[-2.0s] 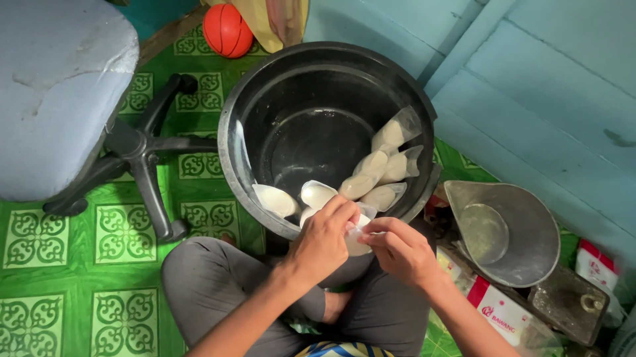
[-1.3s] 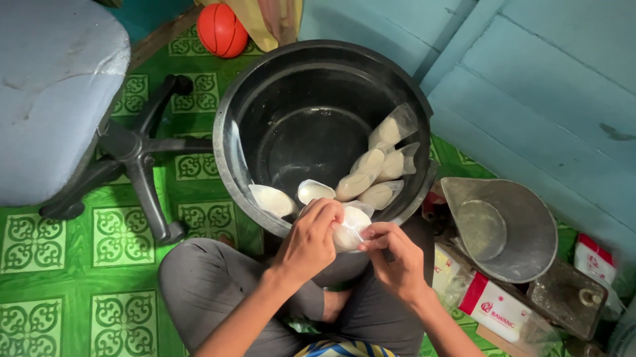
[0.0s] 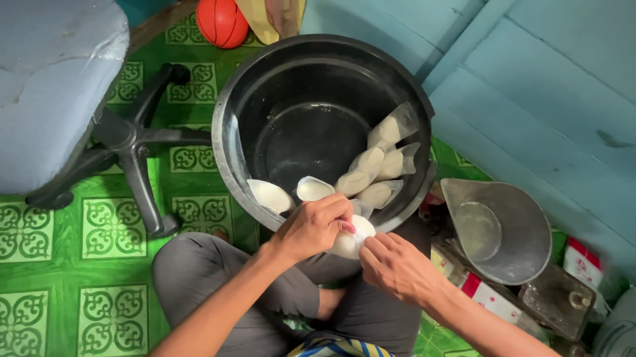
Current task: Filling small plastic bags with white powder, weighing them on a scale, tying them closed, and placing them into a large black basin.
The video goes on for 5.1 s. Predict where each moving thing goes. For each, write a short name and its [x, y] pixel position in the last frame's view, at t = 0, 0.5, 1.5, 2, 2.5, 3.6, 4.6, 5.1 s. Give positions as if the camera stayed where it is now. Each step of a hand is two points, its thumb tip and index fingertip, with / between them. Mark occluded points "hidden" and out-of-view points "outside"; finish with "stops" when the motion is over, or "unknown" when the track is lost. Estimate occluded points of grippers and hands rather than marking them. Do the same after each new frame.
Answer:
left hand: [343, 222]/[342, 222] [352, 243]/[348, 233] [359, 232]/[359, 236] [357, 230]/[353, 228] [344, 222]/[348, 218] [363, 231]/[353, 231] [363, 234]/[354, 225] [357, 235]/[356, 203]
right hand: [365, 263]/[367, 257] [373, 255]/[376, 255] [373, 247]/[377, 239] [368, 253]/[376, 254] [361, 258]/[369, 255] [362, 244]/[359, 238] [370, 237]/[360, 228] [372, 239]/[367, 237]

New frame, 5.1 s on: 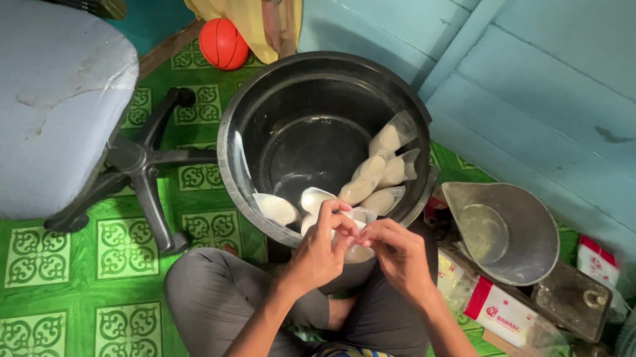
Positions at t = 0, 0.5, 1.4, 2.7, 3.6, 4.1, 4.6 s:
left hand: [352, 240]/[348, 209] [355, 245]/[356, 219] [361, 246]/[353, 240] [354, 239]/[351, 236] [353, 222]/[351, 223] [365, 237]/[364, 232] [361, 231]/[358, 235]
right hand: [367, 243]/[362, 242] [371, 252]/[370, 246] [365, 251]/[373, 255] [370, 244]/[368, 240] [365, 265]/[366, 263] [352, 259]/[367, 246] [356, 251]/[368, 261]

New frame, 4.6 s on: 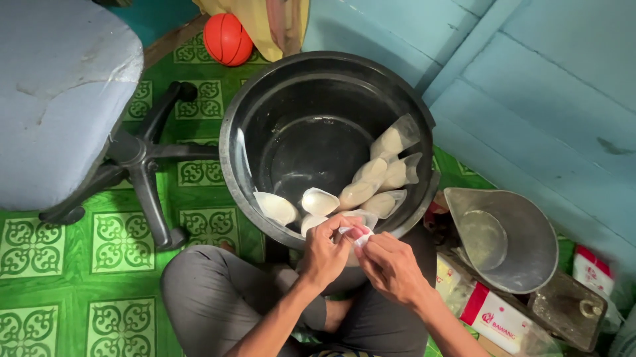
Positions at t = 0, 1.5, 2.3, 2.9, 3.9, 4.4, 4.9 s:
small plastic bag of white powder: [354, 248] [335, 246] [298, 145] [300, 163] stops
left hand: [364, 232]/[361, 235] [341, 257]/[337, 223] [223, 277]/[197, 260] [221, 279]/[198, 265] [221, 263]/[198, 248] [260, 208]/[259, 193] [267, 202]/[269, 198]
right hand: [359, 251]/[370, 261] [359, 275]/[344, 237] [302, 151]/[303, 156] [310, 159]/[313, 164] [341, 176]/[340, 164] [323, 232]/[318, 215] [298, 230]/[296, 219]

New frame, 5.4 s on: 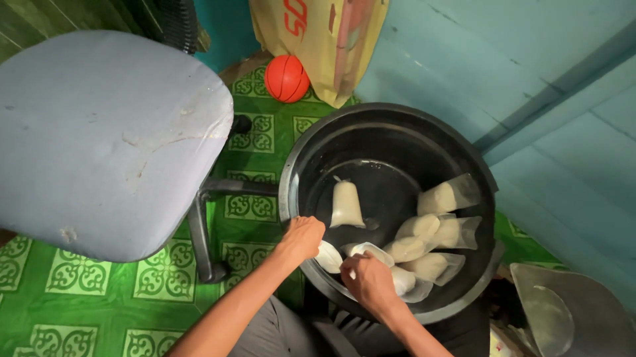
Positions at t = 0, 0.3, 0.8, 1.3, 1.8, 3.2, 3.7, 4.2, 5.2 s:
small open plastic bag of white powder: [329, 257] [336, 254] [395, 318] [421, 355] [416, 341] [412, 343] [412, 348] [406, 339] [407, 337]
left hand: [309, 242]/[310, 241] [314, 235]/[310, 240] [372, 298]/[357, 306] [404, 335]/[384, 341] outside/[402, 306] outside/[415, 328] outside/[409, 328] [383, 355]/[401, 329] outside/[409, 323]
right hand: [347, 273]/[347, 275] [362, 259]/[364, 260] [442, 305]/[439, 307] [462, 343]/[454, 345] [461, 338]/[453, 336] [461, 339]/[413, 307] [467, 345]/[408, 313] [454, 337]/[407, 314] [455, 337]/[416, 297]

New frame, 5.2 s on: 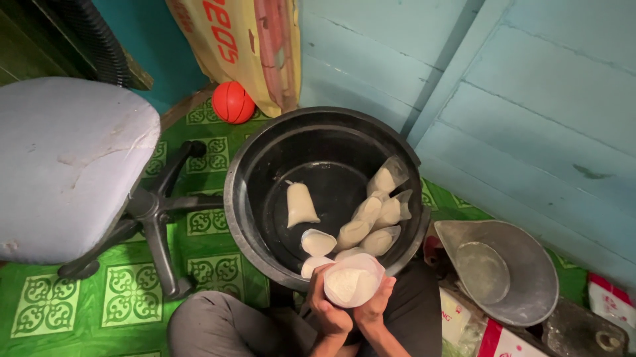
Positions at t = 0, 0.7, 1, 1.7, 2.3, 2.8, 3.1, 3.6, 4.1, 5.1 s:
small open plastic bag of white powder: [350, 284] [350, 277] [341, 261] [339, 271] [367, 254] [462, 254] [534, 264] [538, 275] [540, 280] [556, 284]
left hand: [326, 297]/[342, 266] [358, 319]/[334, 251] [356, 293]/[343, 260] [346, 315]/[348, 264] [340, 247]/[337, 236] [436, 257]/[432, 243] [503, 275]/[504, 263] [528, 295]/[527, 288] [544, 307]/[543, 298] [539, 296]/[539, 279]
right hand: [395, 280]/[364, 257] [393, 271]/[363, 257] [404, 243]/[356, 236] [375, 257]/[378, 255] [390, 248]/[390, 245] [492, 249]/[497, 246] [551, 255]/[556, 252] [548, 269]/[546, 265] [550, 278]/[546, 272] [581, 284]/[571, 271]

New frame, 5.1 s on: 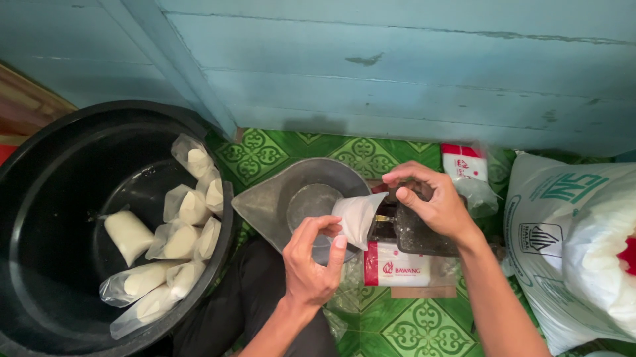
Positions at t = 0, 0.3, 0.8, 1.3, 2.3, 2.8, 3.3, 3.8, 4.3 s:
small open plastic bag of white powder: [356, 218] [356, 218] [356, 218] [353, 217] outside outside outside outside outside
left hand: [342, 242]/[339, 222] [344, 242]/[341, 224] [379, 260]/[350, 224] [351, 241]/[348, 227] outside/[29, 317] outside outside outside outside
right hand: [395, 194]/[387, 183] [393, 196]/[385, 183] [394, 212]/[377, 183] [385, 200]/[370, 195] [161, 304]/[152, 308] outside outside outside outside

